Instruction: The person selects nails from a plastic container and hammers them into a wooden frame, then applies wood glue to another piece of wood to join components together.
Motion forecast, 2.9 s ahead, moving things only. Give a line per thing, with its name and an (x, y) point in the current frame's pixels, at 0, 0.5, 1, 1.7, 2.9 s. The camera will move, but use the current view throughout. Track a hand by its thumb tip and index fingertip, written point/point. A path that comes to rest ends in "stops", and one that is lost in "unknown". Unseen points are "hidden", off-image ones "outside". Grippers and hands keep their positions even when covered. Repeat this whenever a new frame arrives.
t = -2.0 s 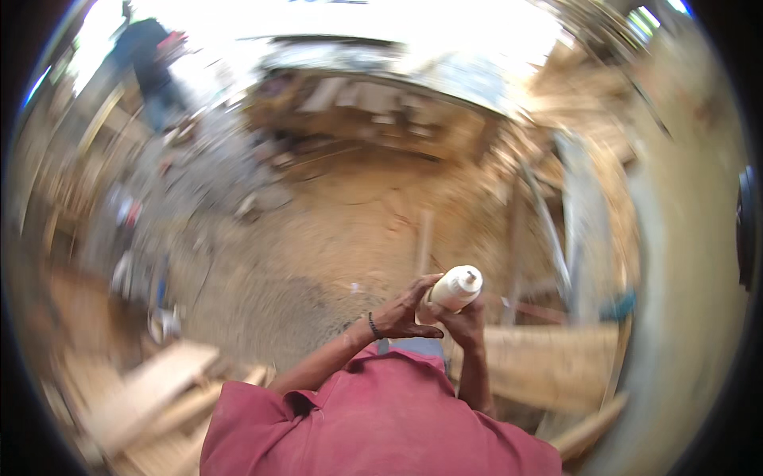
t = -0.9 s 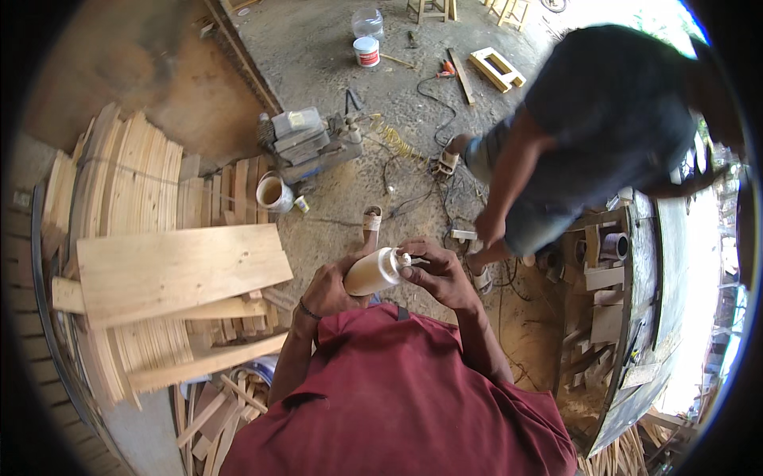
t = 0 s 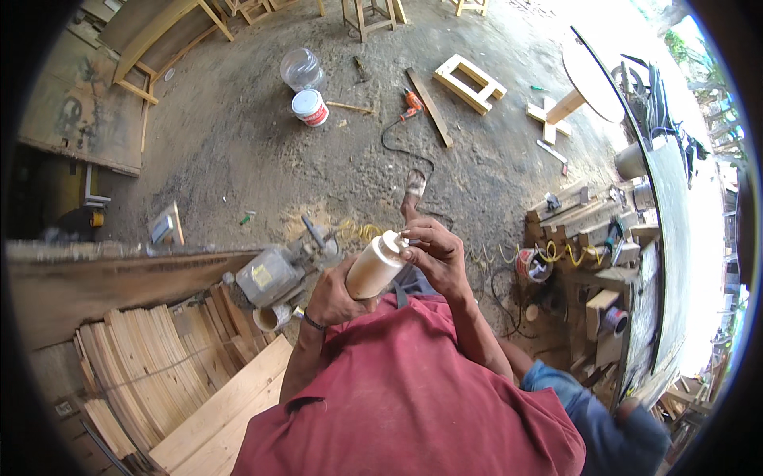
white glue bottle: (376, 265) (396, 63) outside outside outside
left hand: (378, 296)/(370, 256) (400, 80)/(385, 62) outside outside outside
right hand: (403, 254)/(403, 237) (433, 47)/(427, 41) outside outside outside

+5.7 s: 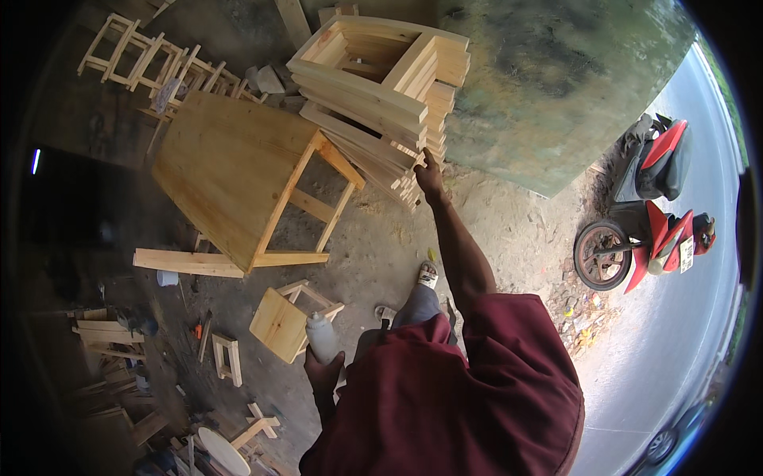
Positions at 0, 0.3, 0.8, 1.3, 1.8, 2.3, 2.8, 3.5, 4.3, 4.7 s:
white glue bottle: (321, 338) (314, 362) (286, 426) (245, 443) (189, 431) (161, 398) (148, 361) (139, 295) (106, 228) (117, 212)
bundle of wooden planks: (188, 263) (188, 263) (188, 263) (188, 263) (188, 263) (188, 263) (188, 263) (188, 263) (183, 242) (185, 237)
left hand: (343, 352)/(320, 337) (337, 374)/(315, 366) (301, 432)/(288, 429) (253, 445)/(242, 444) (200, 429)/(191, 428) (171, 398)/(164, 394) (153, 366)/(145, 362) (147, 308)/(132, 296) (157, 248)/(146, 255) (157, 245)/(155, 252)
right hand: (425, 167)/(432, 147) (407, 191)/(410, 173) (250, 369)/(234, 366) (220, 450)/(210, 447) (184, 429)/(174, 426) (155, 395)/(150, 390) (138, 363)/(135, 355) (134, 285)/(139, 291) (103, 232)/(105, 217) (112, 214)/(115, 201)

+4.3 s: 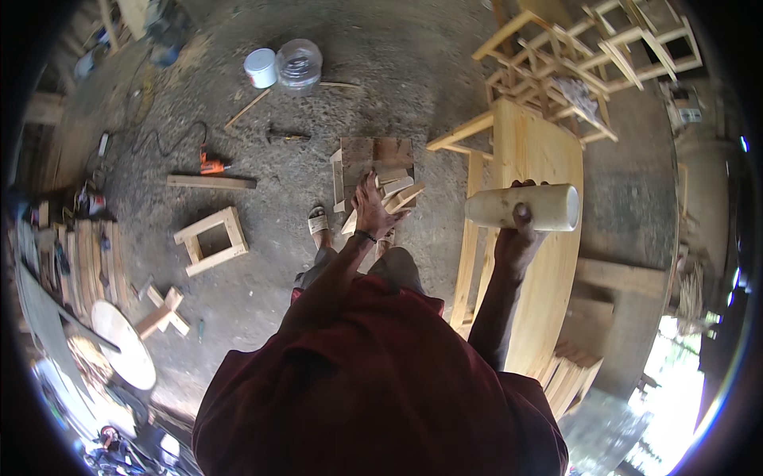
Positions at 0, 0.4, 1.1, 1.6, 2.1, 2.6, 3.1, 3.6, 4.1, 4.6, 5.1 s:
white glue bottle: (525, 208) (524, 178) (525, 163) (498, 151) (415, 148) (406, 147) (414, 140) (425, 148) (414, 163) (438, 151) (431, 170)
bundle of wooden planks: (391, 198) (393, 187) (385, 179) (382, 178) (390, 174) (395, 175) (395, 173) (397, 173) (395, 177) (395, 172) (392, 179)
left hand: (406, 217)/(371, 172) (406, 205)/(377, 181) (406, 191)/(371, 161) (404, 194)/(372, 168) (410, 195)/(375, 177) stops
right hand: (525, 208)/(540, 181) (524, 168)/(533, 147) (530, 155)/(516, 132) (482, 139)/(488, 117) (399, 133)/(410, 112) (392, 133)/(405, 112) (398, 131)/(410, 107) (412, 134)/(419, 112) (396, 152)/(408, 127) (422, 137)/(431, 117) (414, 155)/(422, 134)

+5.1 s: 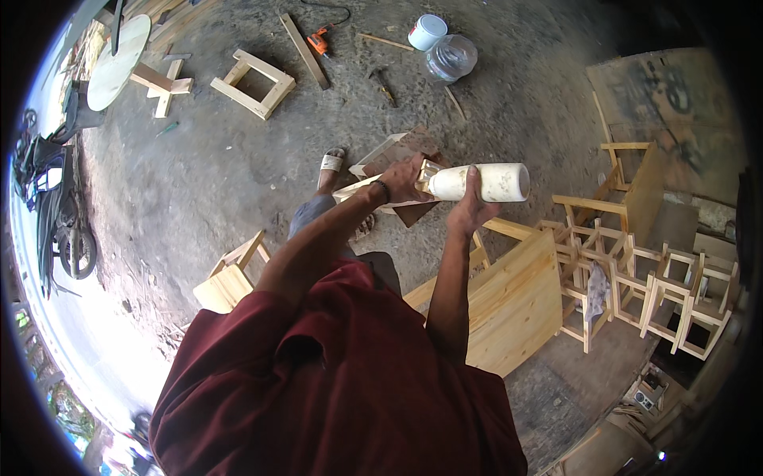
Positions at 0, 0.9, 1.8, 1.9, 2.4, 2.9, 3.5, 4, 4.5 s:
white glue bottle: (479, 183) (506, 236) (486, 326) (487, 326) (489, 324) (489, 324) (489, 324) (489, 324) hidden
bundle of wooden planks: (426, 181) (423, 175) (411, 174) (411, 173) (413, 175) (412, 171) (391, 177) stops
long wooden plank: hidden hidden hidden hidden hidden hidden (359, 239) (216, 184) (157, 103)
long wooden plank: hidden hidden hidden hidden hidden hidden (358, 259) (312, 224) hidden
left hand: (430, 200)/(422, 161) (421, 194)/(421, 158) (414, 189)/(419, 134) (413, 189)/(419, 134) (402, 198)/(393, 158) (411, 202)/(405, 177) (360, 246)/(364, 231) (216, 189)/(213, 179) (151, 108)/(150, 107)
right hand: (472, 170)/(491, 167) (528, 232)/(515, 221) (493, 325)/(488, 312) (492, 324)/(486, 311) (469, 314)/(459, 303) (417, 193)/(431, 178) (367, 243)/(370, 228) (325, 214)/(332, 201) (327, 155)/(333, 164)

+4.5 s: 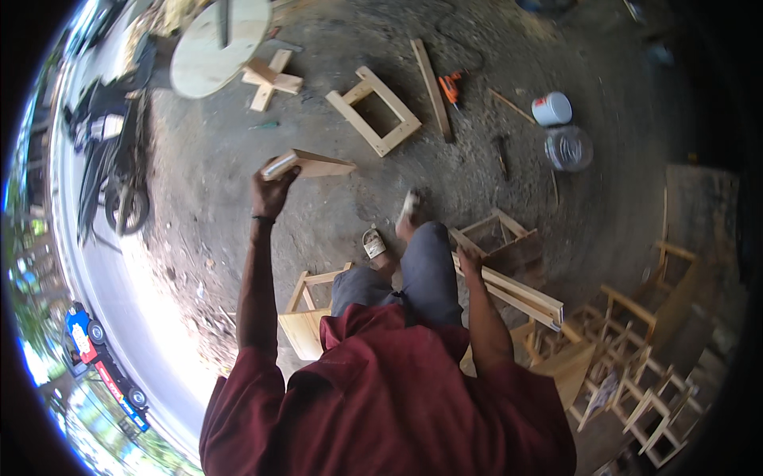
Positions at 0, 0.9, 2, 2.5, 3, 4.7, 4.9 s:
long wooden plank: (304, 164) (333, 131) (312, 148) (294, 121) (326, 97) (316, 110) (316, 111)
claw hammer: (501, 155) (502, 152) (386, 95) (417, 133) (467, 117) (360, 124) (360, 125)
rectangular wooden frame: (373, 109) (373, 109) (369, 114) (386, 138) (388, 99) (286, 142) (287, 144)
left hand: (297, 170)/(290, 162) (314, 103)/(311, 105) (271, 111)/(275, 109) (279, 113)/(281, 113) (327, 103)/(328, 96) (326, 101)/(327, 86) (326, 101)/(325, 83)
right hand: (458, 248)/(458, 253) (500, 166)/(509, 166) (391, 113)/(394, 106) (407, 148)/(422, 145) (439, 147)/(461, 136) (347, 161)/(386, 138) (346, 165)/(390, 140)

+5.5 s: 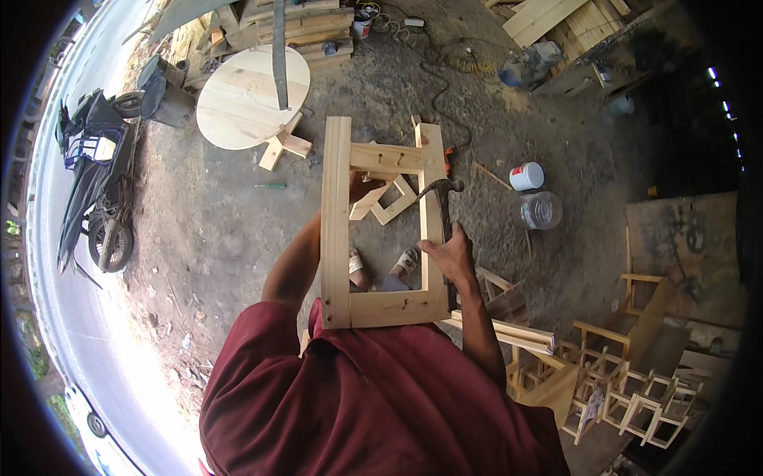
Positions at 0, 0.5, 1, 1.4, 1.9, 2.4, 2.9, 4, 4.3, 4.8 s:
long wooden plank: (371, 194) (371, 195) (376, 201) (376, 201) (376, 201) (383, 204) stops
claw hammer: (446, 219) (445, 222) (439, 227) (439, 232) (472, 234) (407, 225) (408, 230) (478, 223) (491, 215) (447, 213)
rectangular wooden frame: (384, 227) (384, 230) (380, 233) (381, 235) (378, 239) (377, 244) (379, 244) (381, 242) stops
left hand: (380, 182)/(381, 166) (355, 187)/(360, 175) (368, 182)/(376, 143) (370, 181)/(375, 156) (367, 187)/(368, 161) (367, 195)/(375, 167) (369, 193)/(381, 166) (371, 196)/(382, 165) (383, 195)/(386, 167) (384, 195)/(388, 168)
right hand: (422, 246)/(450, 226) (425, 245)/(450, 230) (417, 252)/(442, 237) (421, 252)/(442, 241) (459, 234)/(462, 237) (396, 206)/(403, 189) (395, 199)/(408, 178) (482, 217)/(474, 209) (485, 219)/(482, 203) (449, 233)/(448, 217)

